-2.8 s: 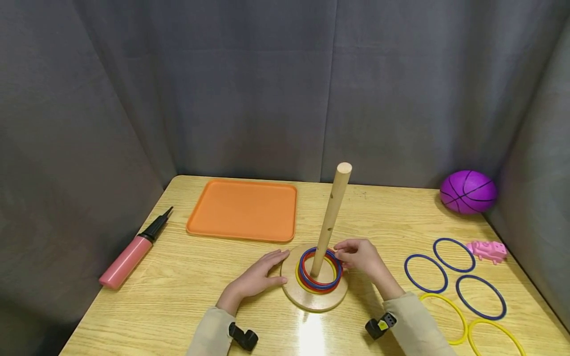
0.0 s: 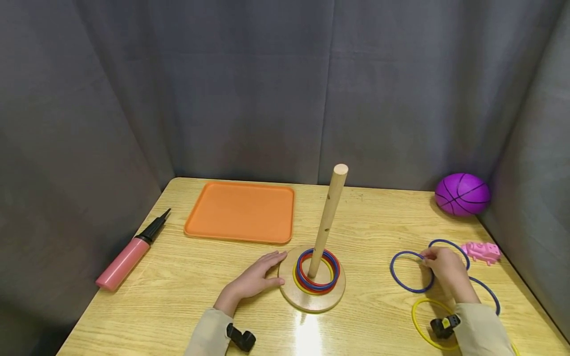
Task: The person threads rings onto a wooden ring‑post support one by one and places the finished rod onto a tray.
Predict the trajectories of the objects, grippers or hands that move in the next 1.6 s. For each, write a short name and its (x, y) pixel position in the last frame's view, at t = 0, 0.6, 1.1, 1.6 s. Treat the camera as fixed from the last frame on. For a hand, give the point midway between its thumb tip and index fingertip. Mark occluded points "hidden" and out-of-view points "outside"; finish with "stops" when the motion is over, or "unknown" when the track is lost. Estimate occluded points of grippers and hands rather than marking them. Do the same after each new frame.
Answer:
blue plastic ring: (412, 272) (392, 238) (381, 205) (366, 186)
right hand: (416, 254) (398, 226) (396, 198) (385, 178)

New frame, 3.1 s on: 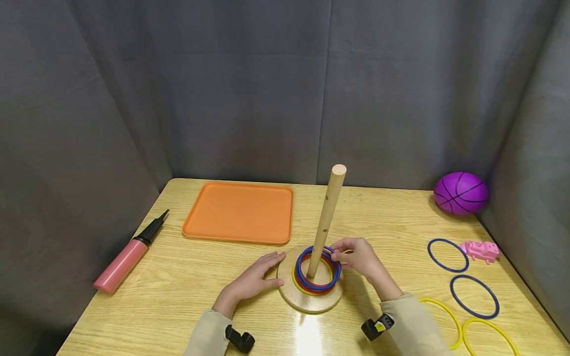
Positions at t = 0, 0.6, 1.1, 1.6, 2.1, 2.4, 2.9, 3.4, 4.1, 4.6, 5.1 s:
blue plastic ring: (448, 255) (448, 255) (448, 255) (448, 255) (448, 255) (448, 255) (450, 254) (445, 253) (422, 253) (419, 254) (408, 248)
right hand: (329, 248) (330, 252) (345, 239) (380, 229) (412, 226) (426, 234) (436, 241) (434, 242) (431, 244) (426, 244) (415, 237)

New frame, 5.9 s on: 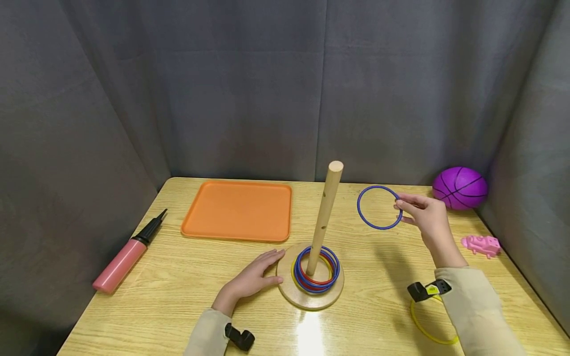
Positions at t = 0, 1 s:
blue plastic ring: (379, 207) (366, 172)
right hand: (391, 198) (382, 164)

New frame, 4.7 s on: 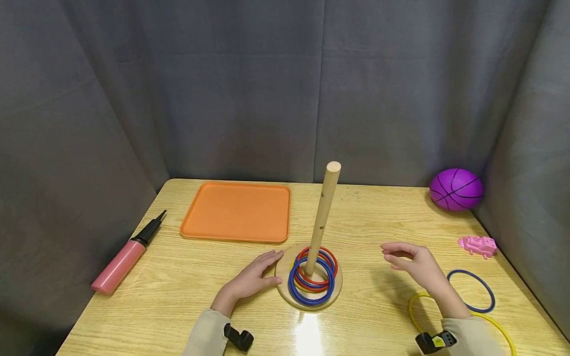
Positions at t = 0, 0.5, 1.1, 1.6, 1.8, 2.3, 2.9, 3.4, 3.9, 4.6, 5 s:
yellow plastic ring: (434, 316) (434, 316) (434, 317) (433, 320) (423, 319) (399, 305) (376, 266) (370, 231) (351, 192) (331, 208) (325, 242)
right hand: (378, 247) (398, 264) (409, 289) (411, 291) (409, 290) (396, 279) (382, 246) (379, 212) (366, 176) (348, 193) (337, 224)

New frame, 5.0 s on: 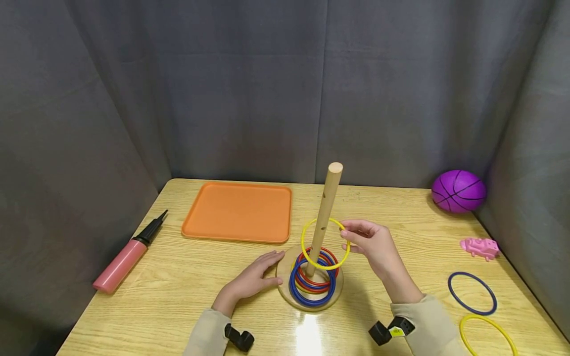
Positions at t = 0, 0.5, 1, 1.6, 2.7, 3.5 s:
yellow plastic ring: (326, 243) (320, 268) (318, 280) stops
right hand: (338, 225) (332, 248) (328, 258) (331, 258) (412, 244) (454, 253)

